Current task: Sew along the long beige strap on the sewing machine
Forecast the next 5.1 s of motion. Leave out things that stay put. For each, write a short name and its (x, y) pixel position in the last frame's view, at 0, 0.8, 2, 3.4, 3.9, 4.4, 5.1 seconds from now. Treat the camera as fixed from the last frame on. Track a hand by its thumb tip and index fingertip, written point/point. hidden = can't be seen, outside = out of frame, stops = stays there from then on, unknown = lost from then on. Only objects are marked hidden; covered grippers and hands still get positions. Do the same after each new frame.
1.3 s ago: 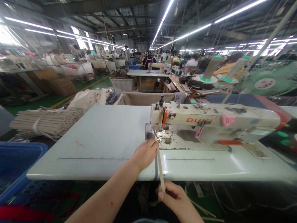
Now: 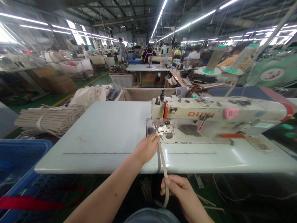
long beige strap: (163, 162) (163, 162) (163, 162) (162, 157) (162, 150) (163, 160) (163, 160)
right hand: (164, 176)/(162, 188) (162, 177)/(161, 188) (163, 176)/(160, 186) (163, 177)/(158, 177) unknown

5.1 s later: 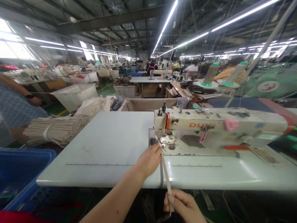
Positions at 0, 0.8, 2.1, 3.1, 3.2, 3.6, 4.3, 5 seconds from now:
right hand: (167, 194)/(165, 206) (167, 190)/(163, 199) (165, 196)/(165, 210) (168, 190)/(164, 202) (168, 190)/(164, 202) (167, 191)/(164, 205) (163, 198)/(165, 205) (167, 191)/(163, 202)

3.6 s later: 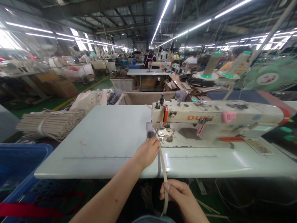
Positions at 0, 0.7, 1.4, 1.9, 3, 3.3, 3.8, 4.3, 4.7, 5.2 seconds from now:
right hand: (163, 181)/(161, 193) (160, 187)/(162, 193) (164, 181)/(160, 190) (163, 180)/(161, 192) (162, 179)/(159, 181) (163, 181)/(160, 188) (163, 181)/(161, 192) (163, 182)/(160, 193) (160, 188)/(161, 194) (162, 178)/(158, 181)

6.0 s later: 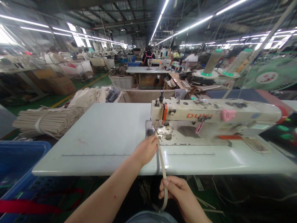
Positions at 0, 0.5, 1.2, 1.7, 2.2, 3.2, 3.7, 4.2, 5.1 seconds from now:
right hand: (163, 177)/(160, 189) (162, 178)/(160, 190) (161, 177)/(159, 182) (162, 177)/(159, 186) (163, 177)/(160, 188) (161, 174)/(157, 175) (161, 176)/(158, 186) (162, 175)/(159, 187) (159, 179)/(158, 183)

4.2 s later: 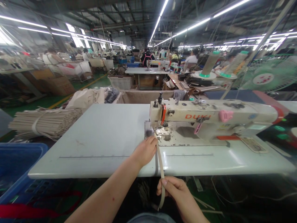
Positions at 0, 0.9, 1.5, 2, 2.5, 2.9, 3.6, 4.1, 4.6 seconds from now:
right hand: (161, 176)/(158, 189) (158, 180)/(157, 185) (161, 178)/(158, 186) (161, 178)/(158, 188) (161, 177)/(159, 189) (160, 179)/(158, 190) (158, 173)/(155, 175) (160, 177)/(157, 187) (161, 179)/(158, 191)

